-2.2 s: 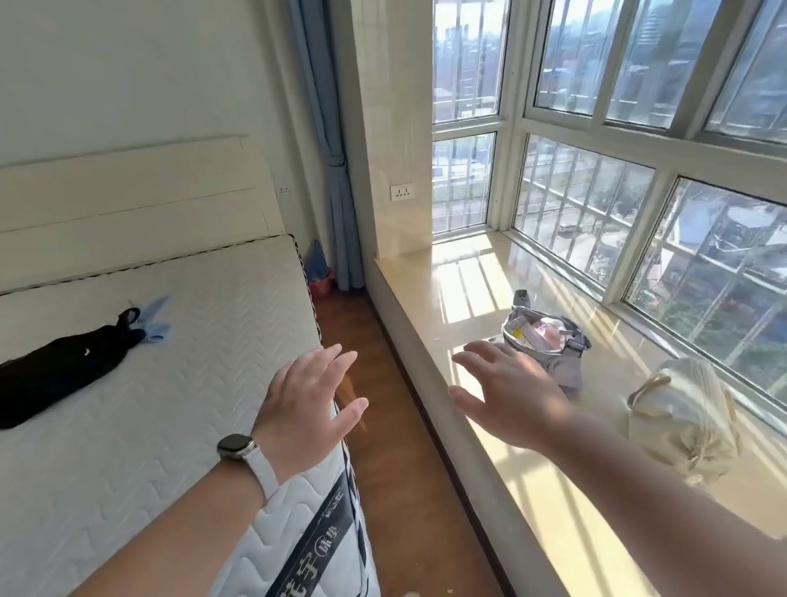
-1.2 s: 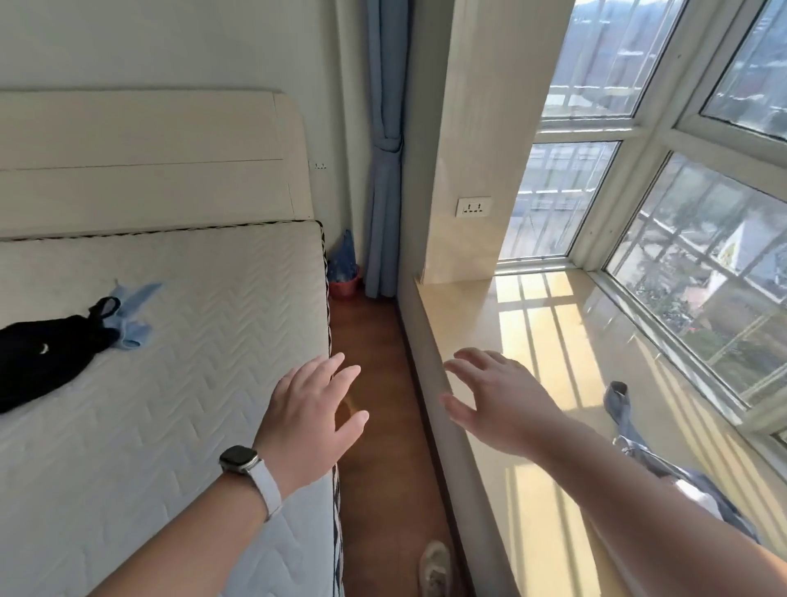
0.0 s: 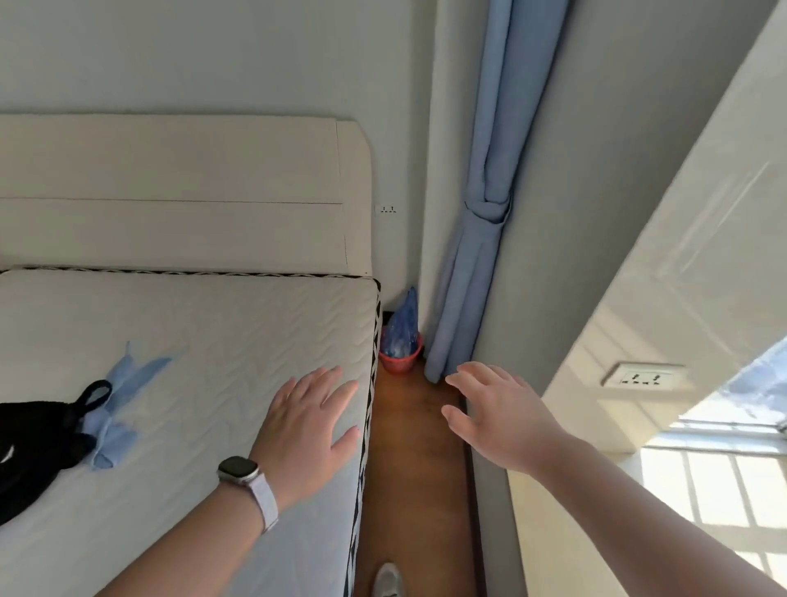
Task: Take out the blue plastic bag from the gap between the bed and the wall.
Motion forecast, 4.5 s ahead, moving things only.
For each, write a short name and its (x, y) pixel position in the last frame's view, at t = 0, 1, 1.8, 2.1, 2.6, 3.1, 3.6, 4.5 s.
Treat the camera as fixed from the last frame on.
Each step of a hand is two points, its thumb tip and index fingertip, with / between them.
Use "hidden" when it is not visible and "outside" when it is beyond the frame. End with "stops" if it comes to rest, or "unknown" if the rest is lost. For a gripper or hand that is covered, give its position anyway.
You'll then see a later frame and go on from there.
blue plastic bag: (401, 329) (401, 329) (401, 329) (401, 329) (401, 329) (401, 329) (410, 321) (413, 302)
left hand: (355, 431)/(350, 391) (369, 238)/(362, 231) (396, 216)/(394, 208) (394, 225)/(392, 220) (397, 241)/(395, 237) (405, 293)/(402, 292) (410, 310)/(405, 312) (406, 296)/(405, 300)
right hand: (443, 405)/(445, 374) (416, 234)/(418, 228) (424, 213)/(430, 221) (416, 219)/(421, 224) (414, 238)/(416, 241) (413, 291)/(416, 292) (417, 306)/(420, 308) (415, 298)/(419, 292)

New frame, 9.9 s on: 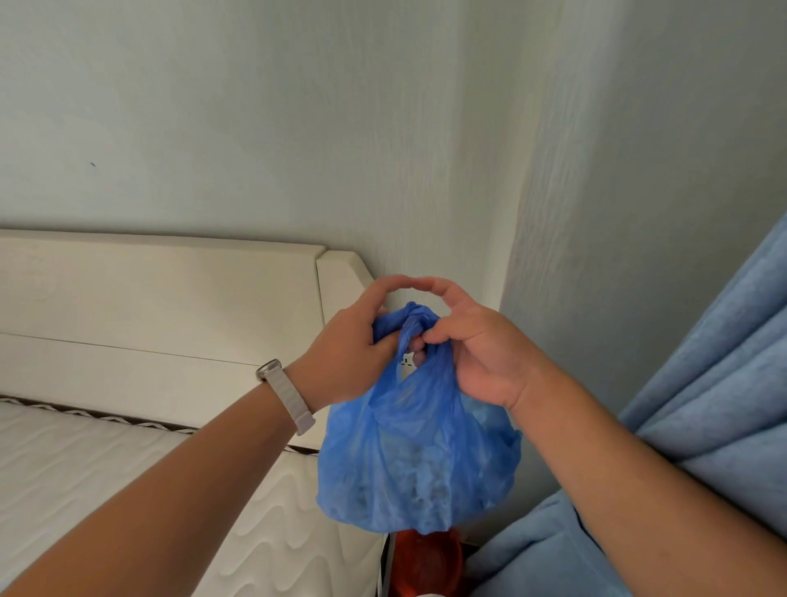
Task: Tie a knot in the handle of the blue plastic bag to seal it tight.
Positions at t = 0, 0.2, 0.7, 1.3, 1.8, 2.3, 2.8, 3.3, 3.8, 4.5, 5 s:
blue plastic bag: (418, 446) (420, 443) (412, 443) (389, 479) (395, 457) (356, 438) (349, 442) (312, 459) (360, 521) (335, 517) (325, 530)
left hand: (410, 330)/(420, 289) (407, 333)/(406, 299) (411, 343)/(402, 354) (398, 352)/(386, 368) (363, 355)/(319, 380) (318, 371)/(263, 392) (251, 392)/(222, 416) (203, 371)/(216, 366) (333, 378)/(328, 396) (320, 356)/(319, 366) (310, 324)/(313, 342)
right hand: (422, 344)/(401, 293) (414, 347)/(400, 306) (406, 323)/(399, 331) (407, 335)/(402, 349) (425, 328)/(424, 334) (445, 307)/(446, 314) (462, 307)/(464, 315) (410, 331)/(410, 339) (327, 391)/(332, 401) (309, 507)/(307, 374) (309, 452)/(322, 425)

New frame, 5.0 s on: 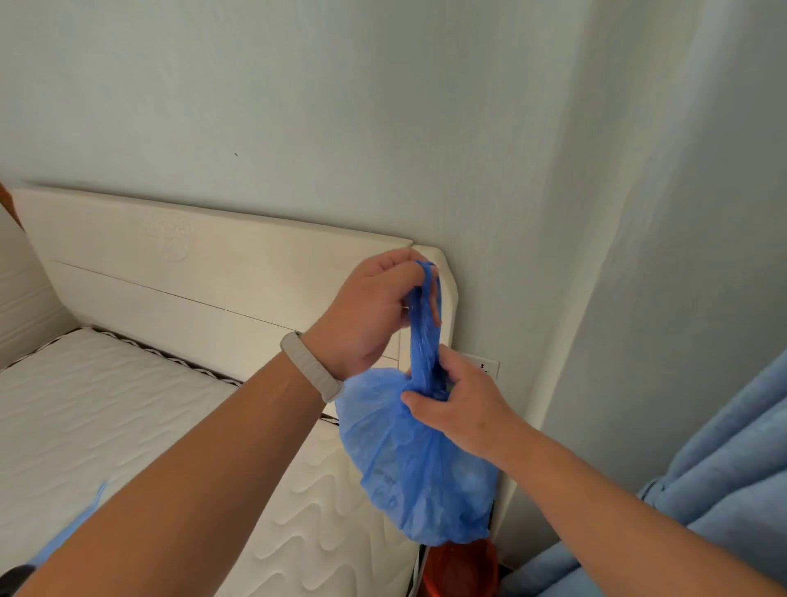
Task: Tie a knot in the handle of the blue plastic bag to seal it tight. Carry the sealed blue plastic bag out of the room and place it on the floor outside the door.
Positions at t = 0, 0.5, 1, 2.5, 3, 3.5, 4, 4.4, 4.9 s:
blue plastic bag: (416, 453) (398, 508) outside hidden hidden hidden hidden hidden hidden
left hand: (427, 281)/(432, 292) (340, 288)/(339, 301) (220, 413)/(219, 435) unknown
right hand: (403, 394)/(413, 376) (375, 422)/(396, 433) (278, 563)/(291, 501) unknown

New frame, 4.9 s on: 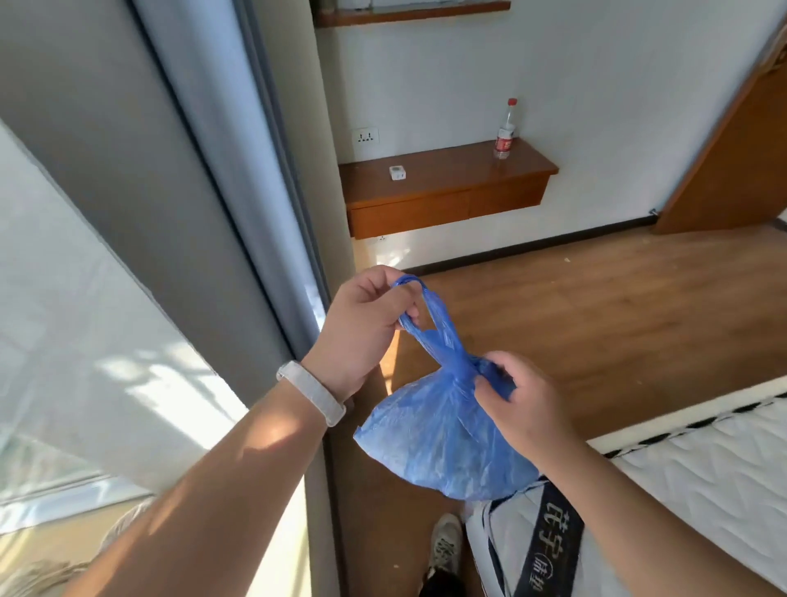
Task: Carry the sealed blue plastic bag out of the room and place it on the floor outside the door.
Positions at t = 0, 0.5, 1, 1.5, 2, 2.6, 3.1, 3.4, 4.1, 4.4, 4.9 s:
blue plastic bag: (445, 431) (475, 253) (508, 223) (508, 159) (539, 159) (674, 127) (689, 117) (700, 98) (728, 86) (784, 76) outside
left hand: (412, 289)/(418, 301) (474, 146)/(483, 148) (525, 131)/(525, 137) (525, 96)/(526, 102) (565, 93)/(565, 96) (708, 64)/(709, 62) (727, 66)/(730, 64) (731, 57)/(731, 61) (778, 40)/(779, 37) outside outside
right hand: (476, 382)/(476, 375) (490, 244)/(488, 236) (529, 218)/(527, 214) (532, 177)/(533, 168) (569, 163)/(570, 157) (692, 138)/(694, 137) (712, 125)/(712, 125) (720, 110)/(723, 105) (752, 97)/(755, 97) outside outside

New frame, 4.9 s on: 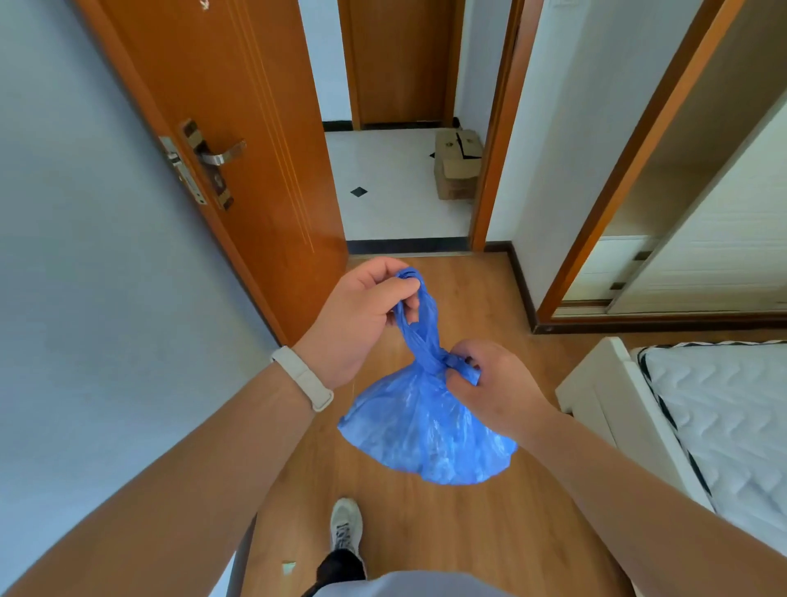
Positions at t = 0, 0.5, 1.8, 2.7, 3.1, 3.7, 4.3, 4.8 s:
blue plastic bag: (425, 421) (333, 246) (416, 140) (393, 84) (405, 83) (474, 70) (516, 81) (529, 115)
left hand: (414, 283)/(423, 288) (313, 166)/(315, 165) (414, 77)/(418, 77) (397, 35)/(399, 35) (416, 31)/(418, 30) (493, 28)/(495, 27) (549, 42)/(545, 42) (551, 90)/(549, 94)
right hand: (449, 371)/(448, 365) (374, 245)/(376, 239) (434, 141)/(434, 139) (413, 93)/(414, 88) (423, 86)/(425, 85) (486, 82)/(488, 79) (529, 95)/(533, 95) (532, 134)/(538, 137)

